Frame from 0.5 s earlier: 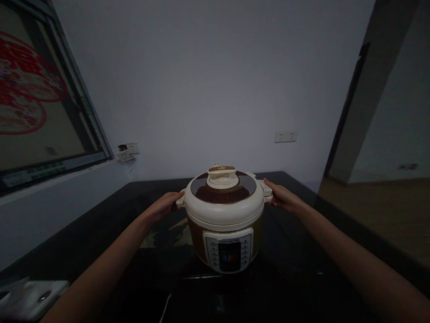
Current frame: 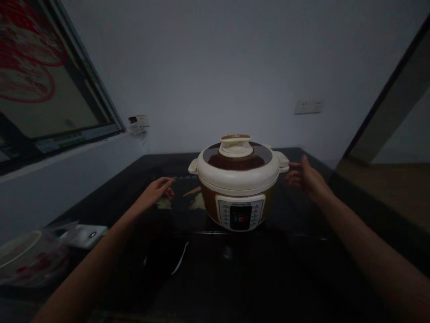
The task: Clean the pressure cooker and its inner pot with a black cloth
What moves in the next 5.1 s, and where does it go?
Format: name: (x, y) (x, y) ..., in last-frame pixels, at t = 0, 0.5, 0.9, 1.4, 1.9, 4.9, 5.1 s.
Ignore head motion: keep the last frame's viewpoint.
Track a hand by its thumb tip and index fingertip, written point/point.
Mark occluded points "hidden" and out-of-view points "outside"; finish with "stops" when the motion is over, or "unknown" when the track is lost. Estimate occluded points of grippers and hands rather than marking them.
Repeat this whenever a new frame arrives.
black cloth with white edges: (165, 257) (165, 257) (165, 256) (204, 257) (261, 266) hidden (259, 247)
left hand: (175, 180)/(175, 182) (156, 242)/(158, 233) (159, 243)/(158, 240) (194, 243)/(191, 236) (239, 254)/(244, 250) (194, 159)/(195, 158) (197, 148)/(201, 145)
right hand: (301, 158)/(286, 168) (222, 263)/(218, 262) (180, 252)/(182, 243) (218, 252)/(219, 239) (277, 257)/(272, 245) (297, 233)/(280, 223) (289, 204)/(276, 198)

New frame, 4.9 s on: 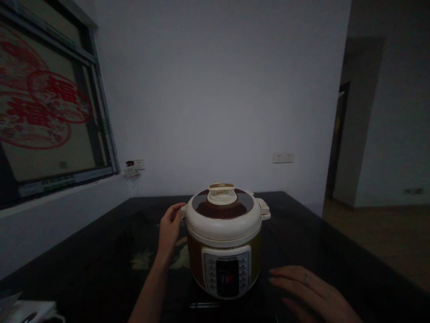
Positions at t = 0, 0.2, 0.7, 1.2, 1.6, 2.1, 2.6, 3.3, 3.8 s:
left hand: (183, 208)/(185, 205) (188, 197)/(191, 193) (233, 185)/(221, 187) (236, 186)/(226, 188) (235, 186)/(225, 189) (233, 186)/(226, 188) (232, 188)/(228, 188) (231, 190)/(229, 188) (223, 195)/(215, 181)
right hand: (282, 292)/(264, 280) (271, 255)/(258, 249) (272, 204)/(270, 200) (274, 201)/(258, 198) stops

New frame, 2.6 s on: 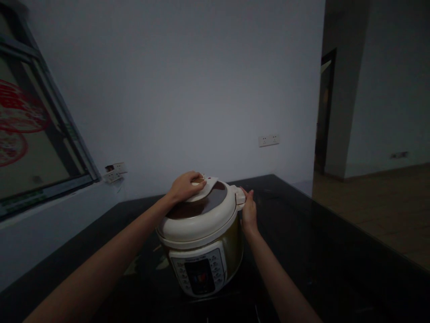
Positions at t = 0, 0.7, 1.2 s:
left hand: (204, 182)/(203, 183) (203, 185)/(203, 183) (195, 191)/(189, 176)

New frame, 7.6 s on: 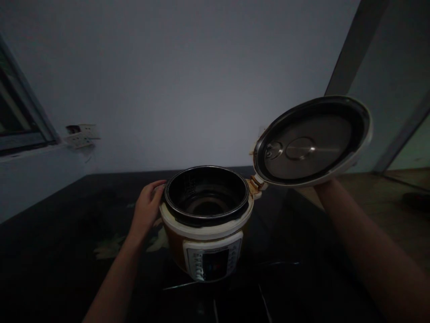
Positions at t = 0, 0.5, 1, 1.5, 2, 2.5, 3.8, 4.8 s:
inner pot with dark interior: (207, 195) (207, 195) (207, 195) (207, 195) (206, 189) (206, 187) (217, 148) outside
left hand: (163, 186)/(165, 182) (163, 186)/(166, 183) (164, 186)/(166, 184) (157, 184)/(160, 180) (175, 183)/(166, 188) (170, 187)/(170, 188) (140, 122)/(142, 118) unknown

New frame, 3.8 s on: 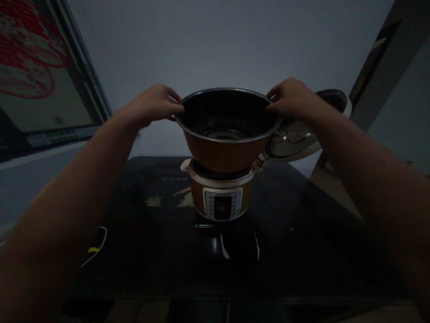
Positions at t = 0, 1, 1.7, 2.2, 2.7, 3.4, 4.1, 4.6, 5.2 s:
inner pot with dark interior: (227, 128) (187, 278) (179, 275) (182, 270) (188, 270) (188, 277) (190, 274) (191, 274) (194, 270)
black cloth with white edges: (241, 245) hidden hidden hidden hidden (253, 243) (253, 247) (269, 246) (280, 239)
left hand: (184, 111)/(183, 109) (124, 275)/(116, 256) (118, 275)/(109, 258) (127, 268)/(118, 251) (145, 287)/(129, 250) (151, 296)/(130, 257) (155, 300)/(133, 260) (161, 301)/(136, 259) (162, 298)/(141, 257)
right hand: (269, 112)/(264, 108) (241, 241)/(238, 226) (231, 239)/(227, 225) (234, 236)/(231, 222) (238, 238)/(239, 221) (250, 243)/(253, 235) (251, 254)/(245, 244) (275, 242)/(282, 229) (284, 245)/(280, 242)

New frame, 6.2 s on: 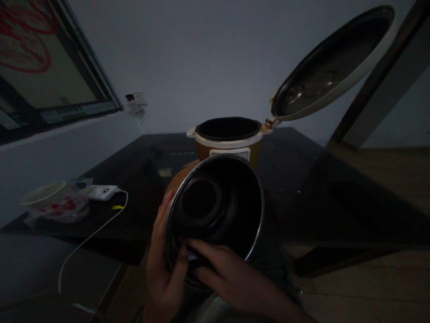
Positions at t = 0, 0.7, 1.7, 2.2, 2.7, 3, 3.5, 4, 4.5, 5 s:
black cloth with white edges: (196, 257) (191, 253) (202, 268) (214, 278) (204, 257) (227, 221) (214, 244) (223, 255) (235, 269) (217, 267)
right hand: (192, 274)/(173, 238) (193, 269)/(171, 237) (209, 281)/(180, 246) (223, 296)/(187, 261) (216, 267)/(188, 248) (231, 224)/(219, 219) (225, 254)/(202, 247) (239, 271)/(224, 257) (244, 278)/(222, 268) (224, 289)/(199, 260)

